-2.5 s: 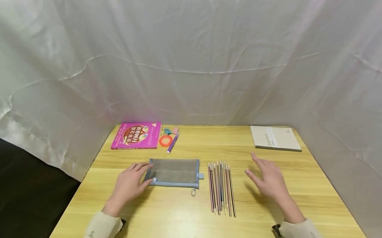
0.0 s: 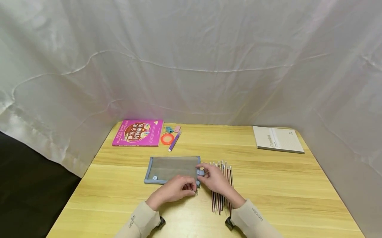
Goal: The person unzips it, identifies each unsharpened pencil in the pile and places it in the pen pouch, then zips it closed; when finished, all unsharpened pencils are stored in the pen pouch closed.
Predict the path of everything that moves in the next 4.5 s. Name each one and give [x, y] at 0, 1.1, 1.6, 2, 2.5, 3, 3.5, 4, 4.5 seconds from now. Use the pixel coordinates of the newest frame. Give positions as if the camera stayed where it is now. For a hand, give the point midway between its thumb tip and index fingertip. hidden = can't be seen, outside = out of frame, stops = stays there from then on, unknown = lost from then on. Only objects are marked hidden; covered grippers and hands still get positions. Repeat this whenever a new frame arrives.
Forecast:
blue-trimmed mesh pen pouch: [173, 170] [173, 171] [174, 171] [175, 170] [176, 171] [179, 171] [179, 171] [181, 170] [183, 170]
left hand: [196, 193] [197, 192] [196, 191] [194, 190] [187, 190] [177, 189] [171, 188] [161, 186] [153, 186]
right hand: [198, 172] [199, 172] [199, 173] [200, 172] [201, 172] [204, 172] [203, 172] [206, 171] [208, 171]

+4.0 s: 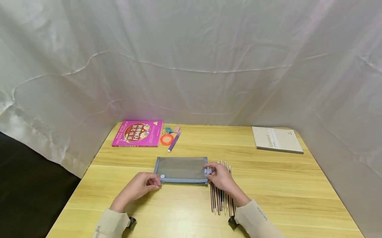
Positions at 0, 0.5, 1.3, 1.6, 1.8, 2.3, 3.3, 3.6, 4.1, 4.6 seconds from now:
left hand: [160, 187] [153, 186] [151, 187] [151, 187] [152, 187] [174, 178] [175, 180] [176, 181] stops
right hand: [206, 171] [207, 171] [207, 171] [207, 171] [207, 170] [206, 170] [206, 168] [209, 168] [226, 165] [236, 168]

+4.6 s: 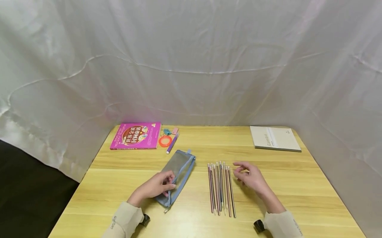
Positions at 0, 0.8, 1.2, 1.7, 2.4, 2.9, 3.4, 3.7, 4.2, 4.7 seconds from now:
black striped pencil: [232, 192] [232, 192] [232, 192] [232, 192] [231, 191] [233, 192] [234, 191] [233, 189] [229, 181] [224, 174]
left hand: [175, 185] [179, 183] [180, 181] [182, 183] stops
right hand: [235, 168] [232, 175] [230, 176] [231, 175] [231, 175] [232, 174] [234, 173] [234, 170] [233, 163] [231, 158]

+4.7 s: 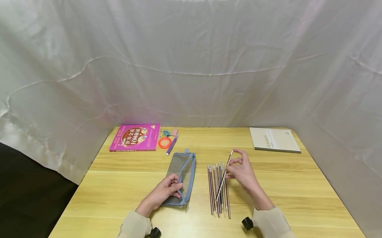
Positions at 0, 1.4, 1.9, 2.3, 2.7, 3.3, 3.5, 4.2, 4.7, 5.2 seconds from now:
black striped pencil: [224, 176] [202, 171] [198, 174] [196, 173] [193, 171] [193, 172] [192, 173] hidden hidden hidden
left hand: [182, 184] [183, 183] [184, 181] [186, 180] stops
right hand: [231, 159] [210, 157] [206, 160] [201, 161] [198, 161] [198, 160] [198, 160] [205, 160] [229, 164] [228, 174]

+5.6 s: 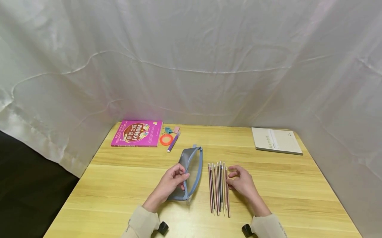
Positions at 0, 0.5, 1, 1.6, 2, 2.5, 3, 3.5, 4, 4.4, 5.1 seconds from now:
red striped pencil: [227, 192] [229, 188] [228, 188] [230, 188] [231, 187] [230, 181] [225, 177] [220, 166] [213, 162] [206, 163] [202, 166]
right hand: [229, 176] [231, 171] [230, 173] [231, 173] [232, 172] [234, 165] [230, 160] [227, 152] [221, 149] [214, 149] [209, 152]

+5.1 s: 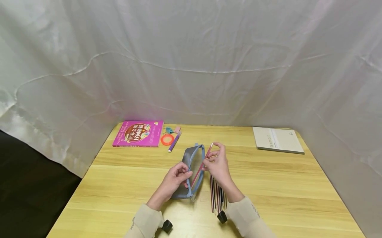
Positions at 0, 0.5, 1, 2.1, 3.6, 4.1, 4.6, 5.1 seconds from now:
right hand: [210, 152] [204, 155] [202, 156] [202, 157] [224, 171] [224, 173] [225, 173] [227, 174]

